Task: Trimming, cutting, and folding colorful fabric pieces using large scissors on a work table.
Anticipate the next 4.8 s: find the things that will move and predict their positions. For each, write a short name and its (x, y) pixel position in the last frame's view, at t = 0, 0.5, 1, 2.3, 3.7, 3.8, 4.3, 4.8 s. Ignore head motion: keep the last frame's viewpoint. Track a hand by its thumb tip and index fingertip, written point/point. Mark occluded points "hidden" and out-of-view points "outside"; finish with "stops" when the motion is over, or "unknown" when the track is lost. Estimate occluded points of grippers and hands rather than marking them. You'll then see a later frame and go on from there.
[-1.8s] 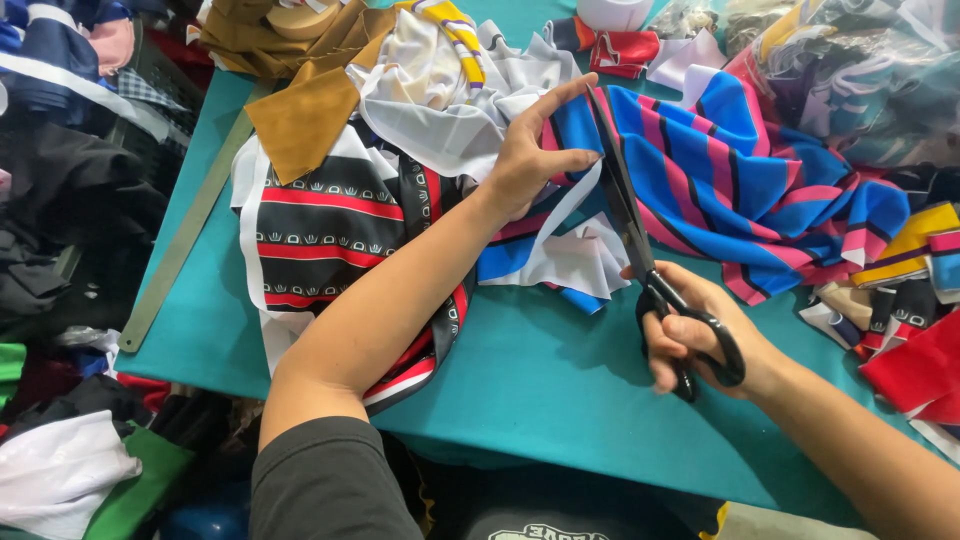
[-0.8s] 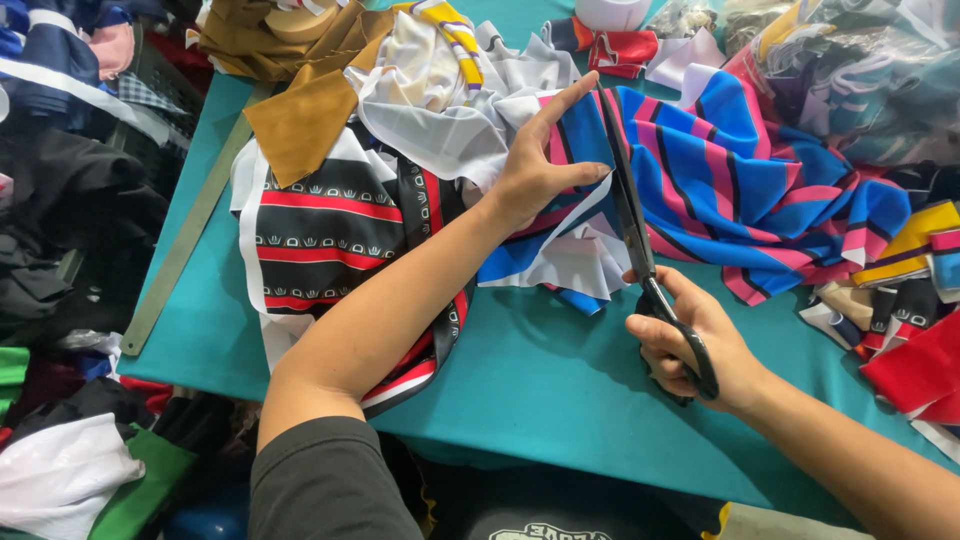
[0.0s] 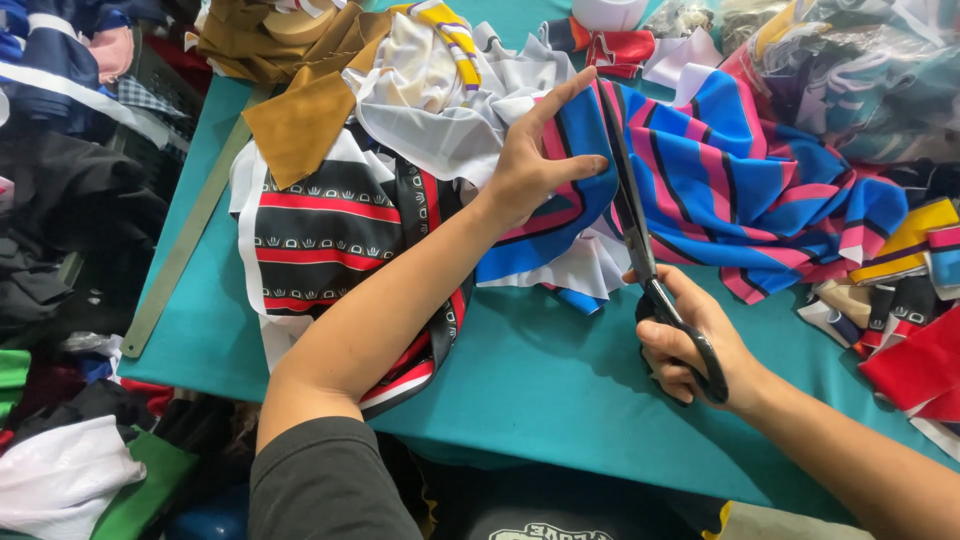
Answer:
large black scissors: (642, 262) (640, 260) (641, 260) (641, 260) (640, 259) (639, 260) (632, 251) (628, 245)
right hand: (638, 326)/(623, 284) (628, 323)/(618, 283) (640, 326)/(623, 281) (632, 322)/(622, 282) (629, 324)/(622, 284) (627, 323)/(620, 283) (647, 337)/(623, 251) (654, 330)/(622, 245)

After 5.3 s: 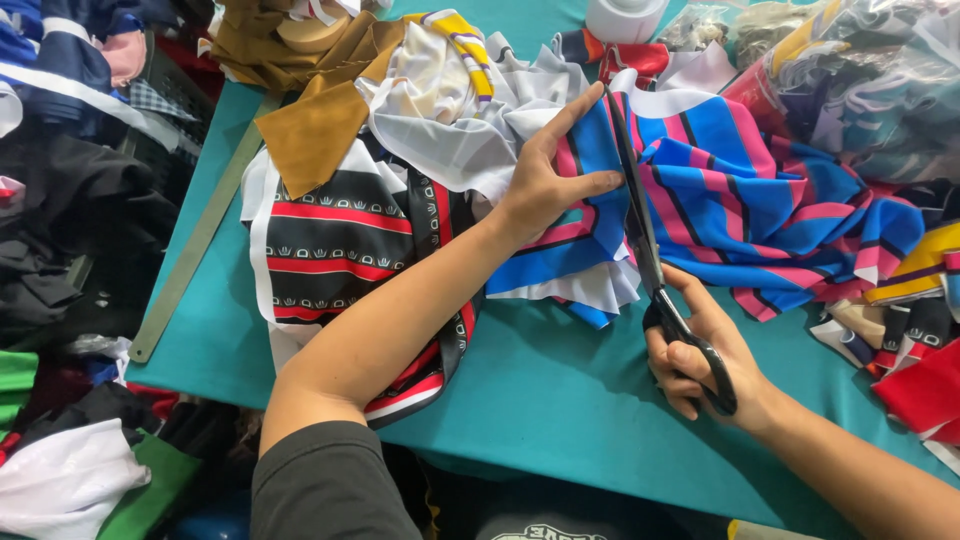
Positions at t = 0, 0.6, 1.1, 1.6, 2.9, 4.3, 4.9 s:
left hand: (619, 178)/(599, 89) (621, 178)/(600, 90) (605, 156)/(594, 86) (621, 179)/(599, 89) (632, 194)/(608, 94) (620, 178)/(605, 89) (599, 126)/(605, 128)
right hand: (671, 348)/(641, 265) (651, 338)/(640, 266) (688, 354)/(646, 257) (692, 349)/(657, 255) (664, 337)/(659, 256) (654, 336)/(656, 253) (646, 342)/(654, 261)

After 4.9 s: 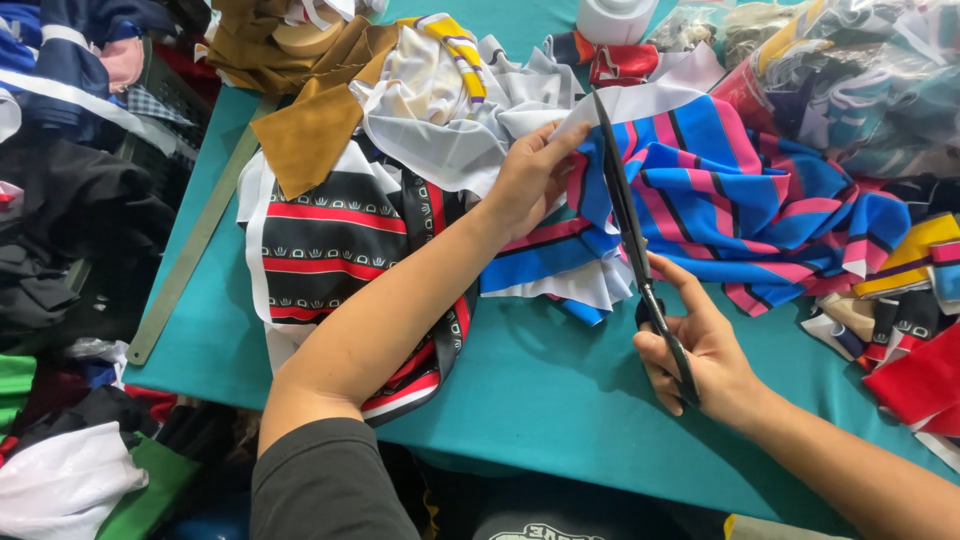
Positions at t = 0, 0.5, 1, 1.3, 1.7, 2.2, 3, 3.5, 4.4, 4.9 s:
large black scissors: (638, 261) (638, 262) (643, 259) (643, 259) (642, 258) (640, 254) (699, 188) stops
large blue and pink striped fabric: (738, 201) (738, 202) (746, 201) (746, 201) (745, 201) (746, 202) (766, 190) stops
blue and pink fabric strip: (582, 235) (587, 235) (595, 234) (594, 234) (595, 236) (599, 240) (613, 250) (601, 270) (632, 278) (641, 290)
left hand: (590, 126)/(595, 128) (581, 133)/(596, 129) (580, 146)/(605, 135) (583, 146)/(608, 134) (586, 149)/(611, 141) (593, 166)/(613, 157) (644, 220)/(635, 205) (644, 231)/(625, 219) (677, 268)/(682, 270) (641, 220)/(660, 217)
right hand: (639, 338)/(646, 258) (656, 343)/(645, 259) (666, 342)/(649, 255) (648, 336)/(649, 256) (648, 333)/(650, 255) (643, 329)/(649, 254) (699, 269)/(716, 216) (704, 338)/(704, 250) (664, 297)/(720, 212) (622, 341)/(613, 330)

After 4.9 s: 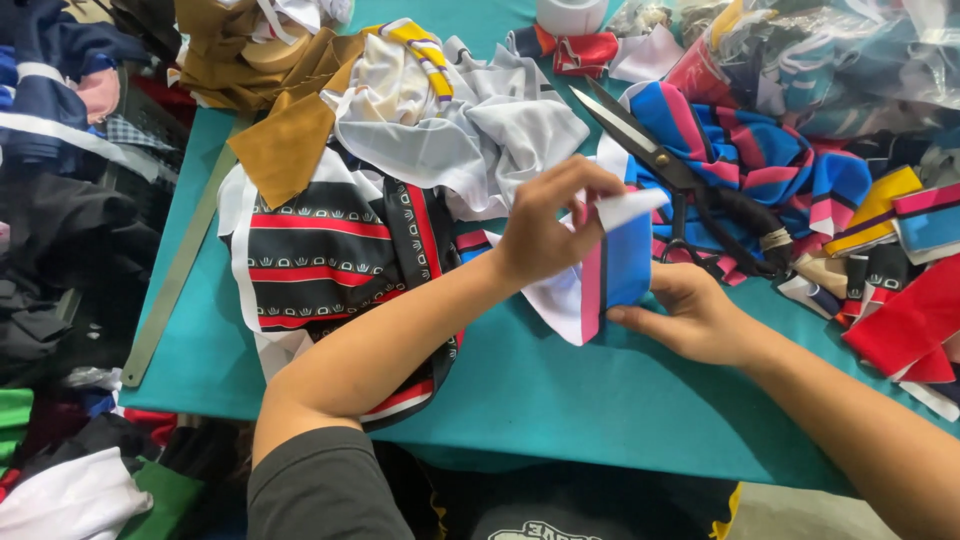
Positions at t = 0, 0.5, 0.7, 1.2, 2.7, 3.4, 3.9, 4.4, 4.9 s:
blue and pink fabric strip: (615, 267) (618, 264) (640, 270) (635, 258) (626, 246) (627, 233) (603, 221) (618, 245) (632, 226)
left hand: (610, 199)/(626, 194) (572, 149)/(554, 128) (626, 232)/(652, 206) (618, 203)/(625, 194) (600, 202)/(620, 214) (558, 159)/(571, 174) (513, 138)/(532, 98) (545, 154)/(575, 136) (550, 153)/(578, 141)
right hand: (602, 319)/(592, 308) (649, 278)/(638, 283) (678, 260)/(644, 252) (678, 273)/(641, 257) (619, 290)/(612, 275) (640, 301)/(641, 299) (655, 303)/(634, 296) (646, 288)/(645, 293) (663, 248)/(675, 249)

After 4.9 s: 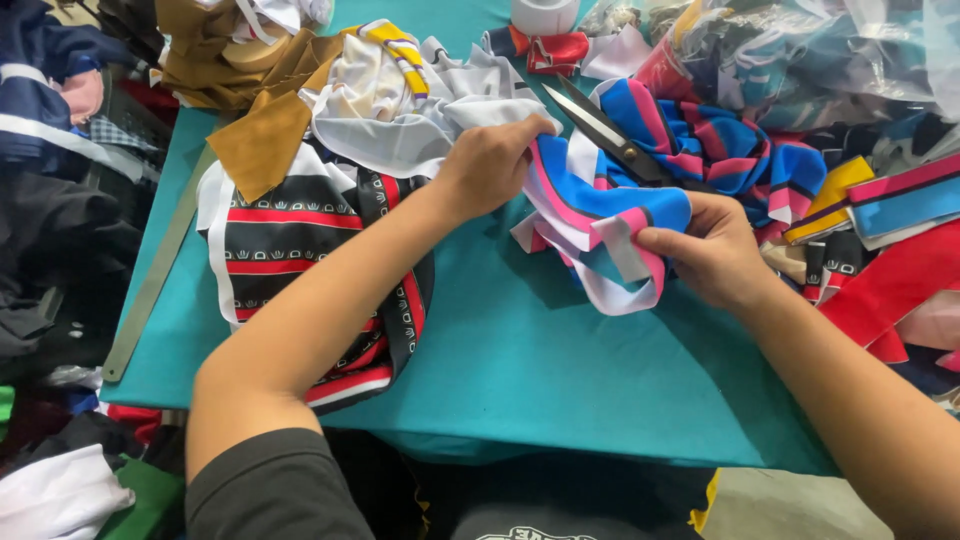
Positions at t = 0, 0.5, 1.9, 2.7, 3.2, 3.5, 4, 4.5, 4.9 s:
blue and pink fabric strip: (600, 213) (556, 239) (590, 246) (587, 262) (586, 259) (593, 257) (588, 263) (588, 256) (586, 272)
left hand: (524, 145)/(549, 132) (451, 241)/(461, 230) (606, 254)/(606, 216) (601, 270)/(600, 247) (572, 228)/(585, 218) (595, 259)/(613, 207) (579, 232)/(594, 233) (600, 258)/(590, 257) (592, 252)/(606, 254)
right hand: (625, 232)/(637, 233) (604, 244)/(606, 232) (617, 265)/(605, 259) (616, 253)/(612, 259) (612, 278)/(604, 265) (609, 279)/(599, 268) (615, 247)/(620, 243) (613, 252)/(612, 215) (619, 246)/(612, 236)

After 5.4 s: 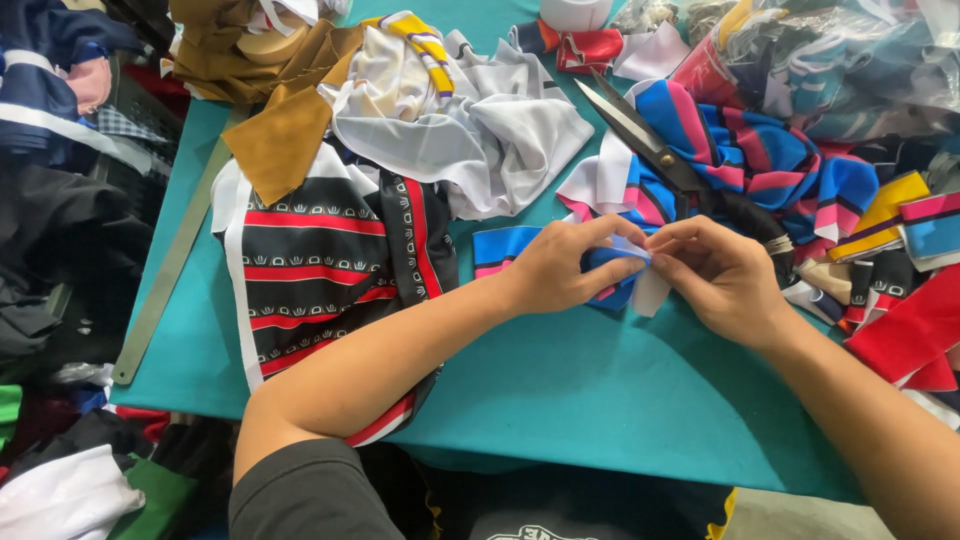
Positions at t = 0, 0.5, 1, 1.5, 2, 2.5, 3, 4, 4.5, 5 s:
left hand: (637, 266)/(644, 249) (615, 221)/(633, 212) (628, 283)/(638, 273) (630, 260)/(653, 262) (609, 269)/(642, 222) (608, 243)/(642, 238) (624, 260)/(648, 222) (621, 254)/(635, 233) (627, 268)/(635, 261) (623, 262)/(621, 253)
right hand: (653, 261)/(648, 247) (674, 230)/(682, 214) (646, 260)/(647, 237) (641, 266)/(647, 230) (648, 254)/(661, 222) (677, 230)/(696, 205) (645, 261)/(651, 232) (645, 247)/(642, 238) (644, 261)/(633, 251) (626, 307)/(628, 260)

